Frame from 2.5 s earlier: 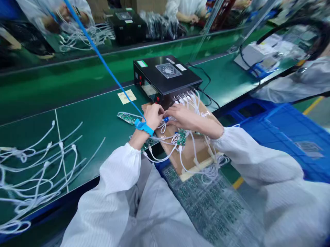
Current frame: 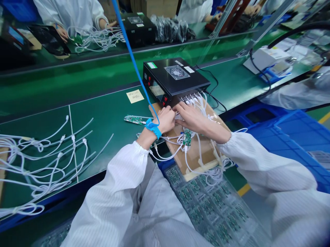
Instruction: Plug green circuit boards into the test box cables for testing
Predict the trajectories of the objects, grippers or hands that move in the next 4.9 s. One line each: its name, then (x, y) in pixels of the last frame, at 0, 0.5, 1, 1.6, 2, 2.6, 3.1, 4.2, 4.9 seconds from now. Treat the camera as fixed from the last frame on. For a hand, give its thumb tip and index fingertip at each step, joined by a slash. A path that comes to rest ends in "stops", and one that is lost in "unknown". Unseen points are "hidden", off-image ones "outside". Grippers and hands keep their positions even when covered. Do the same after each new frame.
coiled white cable with blue tie: (175, 118) (174, 117) (172, 116) (171, 115) (172, 115) (171, 115) (170, 117) (168, 117) (172, 121)
left hand: (172, 118)/(174, 119) (173, 120)/(177, 118) (169, 118)/(176, 116) (169, 119)/(176, 118) (169, 119)/(175, 118) (169, 119)/(175, 119) (173, 125)/(174, 121) (168, 121)/(173, 118) (168, 120)/(172, 112)
right hand: (176, 119)/(172, 113) (176, 118)/(172, 113) (176, 122)/(172, 123) (174, 120)/(174, 121) (174, 118)/(174, 120) (173, 119)/(173, 120) (173, 121)/(174, 122) (174, 117)/(171, 119) (197, 119)/(192, 120)

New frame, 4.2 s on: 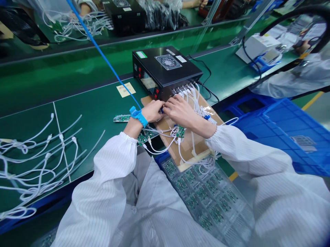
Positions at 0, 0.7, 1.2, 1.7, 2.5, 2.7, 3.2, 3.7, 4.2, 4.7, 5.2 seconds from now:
coiled white cable with blue tie: (161, 110) (165, 114) hidden hidden (168, 114) stops
white cable bundle with blue tie: (207, 117) (209, 117) (210, 117) (212, 115) (214, 113) stops
left hand: (161, 114)/(166, 111) (161, 113)/(165, 104) (189, 106)/(190, 101) (214, 108)/(214, 105) (212, 114)/(213, 113) (216, 108)/(215, 109) (220, 104)/(219, 107) (212, 114)/(216, 107) (211, 114)/(214, 105) (210, 112)/(216, 109) (213, 114)/(217, 110)
right hand: (167, 110)/(164, 112) (189, 111)/(185, 112) (224, 117)/(220, 117) (209, 114)/(208, 116) (212, 107)/(212, 107) (213, 109)/(213, 110) (215, 110)/(210, 111) (217, 109)/(214, 107) (222, 112)/(213, 104) (219, 110)/(213, 110) (216, 109)/(215, 111)

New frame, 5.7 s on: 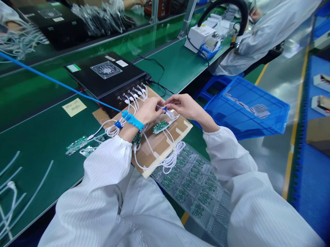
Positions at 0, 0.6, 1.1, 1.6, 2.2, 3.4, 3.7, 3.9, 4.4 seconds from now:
white cable bundle with blue tie: (165, 109) (164, 110) (165, 110) (164, 110) (162, 112) (160, 117) stops
left hand: (164, 111)/(164, 108) (164, 111)/(164, 112) (163, 110)/(163, 106) (163, 108)/(163, 106) (155, 108)/(159, 107) unknown
right hand: (164, 107)/(164, 107) (162, 109)/(162, 107) (162, 108)/(166, 105) (161, 109)/(162, 110) (162, 112)/(163, 113) unknown

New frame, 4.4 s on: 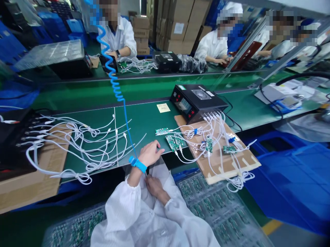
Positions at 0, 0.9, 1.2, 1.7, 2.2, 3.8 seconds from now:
left hand: (162, 150)/(159, 148) (160, 147)/(158, 148) (161, 146)/(158, 148) (161, 146)/(158, 148) (162, 146)/(158, 148) (159, 144)/(155, 147)
right hand: (146, 180)/(146, 179) (147, 175)/(144, 175) (147, 175)/(144, 176) (146, 174)/(144, 175) (144, 169)/(146, 180) unknown

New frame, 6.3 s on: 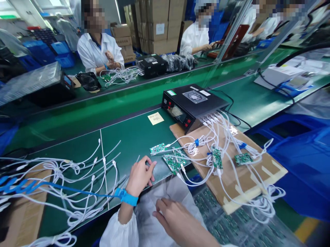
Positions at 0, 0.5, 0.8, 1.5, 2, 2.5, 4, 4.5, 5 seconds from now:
narrow green circuit board: (158, 149) (153, 150) (150, 152) (153, 133) (152, 135) (157, 132) (163, 122) (164, 117) (146, 111)
coiled white cable with blue tie: (196, 143) (196, 143) (196, 143) hidden hidden (193, 149) (200, 153) (195, 148) (202, 149)
left hand: (157, 161)/(153, 166) (156, 162)/(152, 167) (155, 156)/(152, 154) (158, 137)/(154, 129) (157, 135)/(154, 130) (155, 132)/(150, 131) (166, 120)/(163, 122) (164, 114)/(164, 116) (147, 108)/(147, 109)
right hand: (156, 210)/(155, 209) (153, 151)/(154, 150) (151, 151)/(153, 150) (151, 132)/(154, 135) (152, 133)/(156, 139) (165, 135)/(167, 135) (168, 127)/(169, 131) (168, 122)/(167, 126) (174, 126)/(173, 130)

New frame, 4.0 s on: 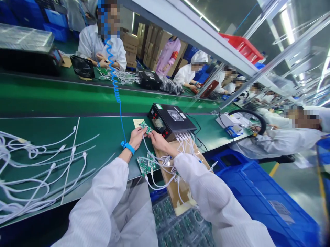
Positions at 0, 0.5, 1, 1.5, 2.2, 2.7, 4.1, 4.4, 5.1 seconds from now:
narrow green circuit board: (146, 128) (148, 124) (134, 114) (145, 139) (141, 143) (143, 139) (154, 162) (157, 159) (156, 160)
coiled white cable with blue tie: (169, 162) (166, 157) (171, 158) (172, 156) stops
left hand: (149, 127)/(146, 128) (149, 122)/(148, 123) (137, 112)/(136, 112) (147, 139)/(149, 135) (149, 145)/(146, 142) (150, 142)/(147, 141) (156, 162)/(158, 155) (157, 164)/(158, 155) (155, 160)/(155, 157)
right hand: (149, 134)/(149, 137) (150, 129)/(149, 132) (155, 134)/(153, 137) (158, 138)/(155, 134) (160, 173)/(159, 175) (156, 164)/(157, 164) (157, 162)/(158, 170) (159, 162)/(157, 171) (158, 163)/(159, 174)

